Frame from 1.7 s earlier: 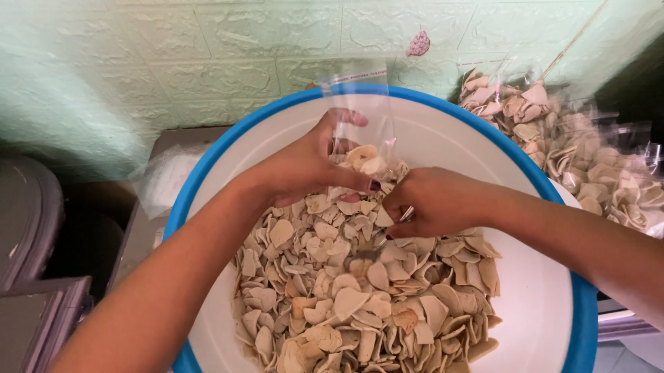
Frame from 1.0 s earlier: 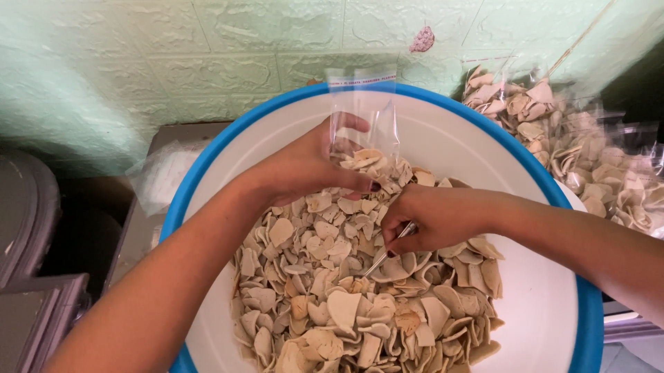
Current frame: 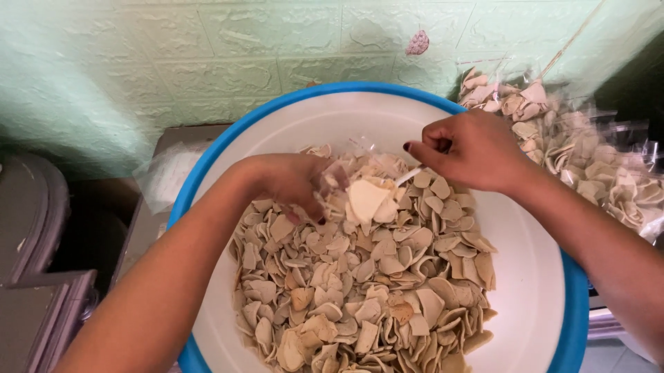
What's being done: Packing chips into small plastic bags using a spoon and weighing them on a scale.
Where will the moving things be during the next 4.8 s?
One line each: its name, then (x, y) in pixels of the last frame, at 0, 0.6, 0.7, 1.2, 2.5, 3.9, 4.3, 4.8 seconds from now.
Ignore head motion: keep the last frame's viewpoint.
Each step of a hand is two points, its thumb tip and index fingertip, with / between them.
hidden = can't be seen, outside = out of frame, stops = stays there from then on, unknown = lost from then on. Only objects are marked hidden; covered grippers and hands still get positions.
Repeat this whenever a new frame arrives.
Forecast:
metal spoon: (407, 176) (398, 137) (396, 129) (433, 63) (405, 166) (418, 224) (415, 236) (406, 240)
small clear plastic bag: (351, 181) (364, 183) (364, 180) (362, 127) (358, 114) stops
left hand: (318, 224)/(341, 187) (343, 217)/(359, 180) (348, 212)/(364, 174) (364, 188)/(380, 117) (373, 162)/(373, 116) (370, 167)/(369, 124) (376, 174)/(373, 121) (369, 168)/(364, 120)
right hand: (414, 147)/(444, 163) (419, 134)/(426, 132) (424, 125)/(428, 123) (463, 78)/(466, 86) (419, 153)/(442, 156) (423, 217)/(442, 202) (422, 235)/(439, 214) (411, 235)/(428, 221)

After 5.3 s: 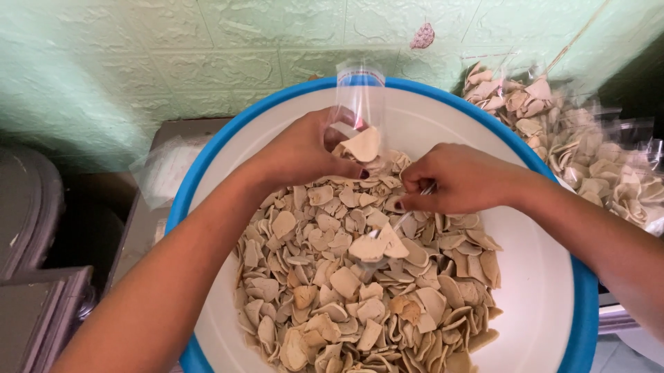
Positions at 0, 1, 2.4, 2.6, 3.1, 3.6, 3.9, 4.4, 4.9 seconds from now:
metal spoon: (400, 221) (409, 165) (407, 194) (404, 202) (405, 213) (403, 222) (416, 183) (424, 148) (441, 68)
small clear plastic bag: (359, 124) (365, 196) (364, 118) (363, 117) (366, 118) (361, 125) (359, 139) (361, 186) (380, 134)
left hand: (364, 181)/(362, 134) (343, 233)/(350, 216) (381, 170)/(377, 114) (379, 165)/(376, 111) (379, 168)/(377, 116) (369, 176)/(367, 131) (357, 187)/(358, 147) (345, 222)/(353, 184) (367, 185)/(378, 143)
right hand: (405, 204)/(427, 200) (422, 143)/(443, 157) (418, 190)/(432, 184) (408, 198)/(424, 192) (411, 212)/(425, 202) (406, 205)/(431, 200) (424, 160)/(450, 169) (440, 130)/(466, 143) (470, 79)/(477, 82)

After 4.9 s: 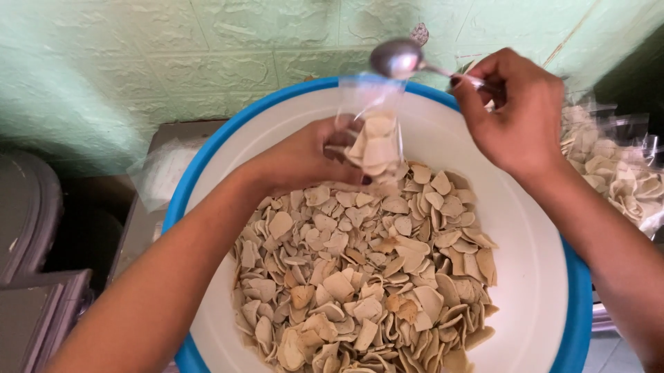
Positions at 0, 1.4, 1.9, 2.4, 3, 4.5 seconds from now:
metal spoon: (433, 69) (420, 144) (435, 67) (410, 160) (385, 194) hidden
small clear plastic bag: (372, 137) (370, 118) (367, 123) (395, 170) (393, 153) hidden
left hand: (360, 188)/(371, 145) (380, 166)/(377, 113) (376, 165)/(367, 122) (394, 197)/(394, 158) (391, 191)/(387, 144) (371, 178)/(374, 132)
right hand: (461, 80)/(469, 83) (425, 147)/(435, 143) (448, 102)/(462, 106) (408, 213)/(409, 116) (404, 164)/(407, 154) unknown

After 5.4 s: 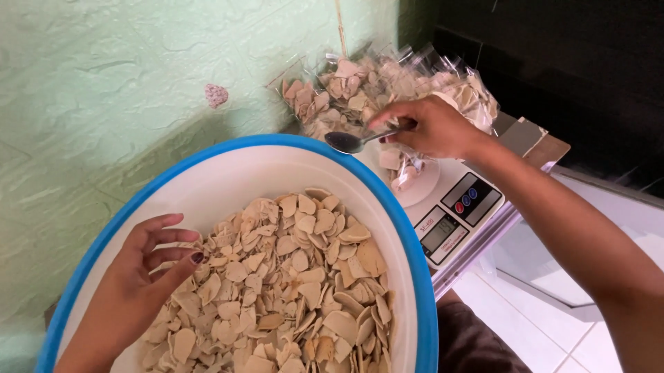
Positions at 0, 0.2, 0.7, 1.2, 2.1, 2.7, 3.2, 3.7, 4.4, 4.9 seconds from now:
metal spoon: (370, 138) (375, 117) (395, 89) (402, 75) outside outside (269, 261) (299, 275) (302, 275) (241, 240)
small clear plastic bag: (402, 163) (398, 162) (398, 162) (398, 162) (373, 29) (357, 51) stops
left hand: (191, 260)/(182, 222) (192, 261)/(182, 221) (192, 261)/(183, 222) (193, 260)/(185, 223) (197, 274)/(175, 226) (187, 267)/(146, 208) outside outside outside outside
right hand: (389, 138)/(372, 130) (387, 116)/(379, 97) (406, 91)/(406, 98) (404, 103)/(407, 110) (390, 14)/(391, 12) (373, 8)/(386, 11) (289, 255)/(299, 253) (318, 269)/(327, 266) (320, 268)/(336, 267) (277, 255)/(285, 260)

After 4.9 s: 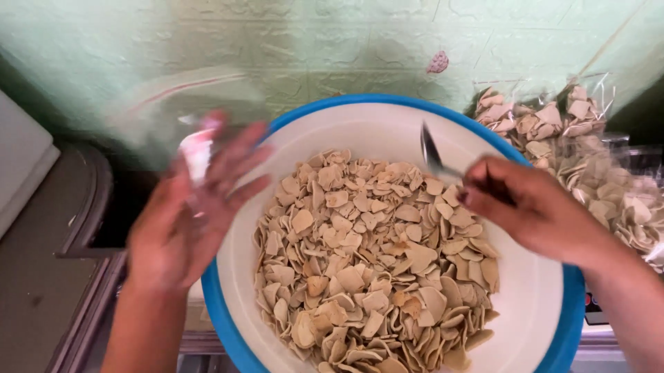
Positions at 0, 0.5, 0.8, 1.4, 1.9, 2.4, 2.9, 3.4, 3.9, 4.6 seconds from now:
metal spoon: (446, 171) (444, 78) (426, 94) (432, 99) (412, 116) (390, 159) (392, 162) (383, 188) (436, 93) (399, 219)
small clear plastic bag: (192, 135) (391, 126) (383, 122) (389, 146) (382, 167) (371, 186) (376, 171) (380, 179) (377, 161) (372, 160)
left hand: (185, 172)/(224, 118) (379, 104)/(410, 115) (371, 156)/(368, 116) (369, 157)/(375, 113) (368, 168)/(373, 119) (373, 180)/(377, 123) (366, 204)/(381, 117) (378, 215)/(384, 164) (369, 197)/(372, 152) (370, 191)/(370, 155)
right hand: (466, 200)/(467, 208) (423, 116)/(424, 126) (415, 121)/(424, 130) (419, 119)/(428, 133) (404, 140)/(425, 128) (394, 183)/(381, 151) (403, 189)/(387, 139) (389, 198)/(373, 159) (438, 111)/(437, 117) (423, 204)/(423, 212)

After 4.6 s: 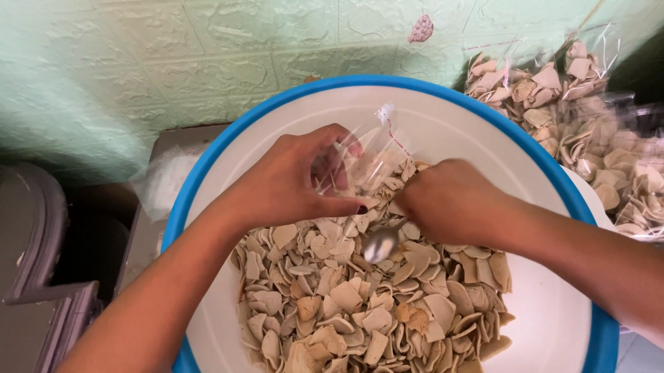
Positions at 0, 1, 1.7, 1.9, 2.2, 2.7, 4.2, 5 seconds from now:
metal spoon: (397, 227) (378, 284) (420, 187) (437, 155) (419, 161) (383, 141) (395, 254) (395, 288)
small clear plastic bag: (360, 171) (360, 168) (339, 168) (338, 187) (348, 207) (348, 199) (357, 201) (339, 118)
left hand: (362, 210)/(358, 164) (362, 211)/(359, 165) (344, 200)/(340, 155) (341, 218)/(342, 169) (352, 234)/(349, 192) (353, 217)/(357, 169) (359, 184)/(365, 174) (299, 87)/(297, 94)
right hand: (424, 208)/(425, 216) (388, 270)/(395, 279) (430, 167)/(449, 190) (457, 135)/(485, 154) (428, 147)/(453, 164) (415, 130)/(419, 136) (411, 243)/(432, 232) (406, 271)/(413, 270)

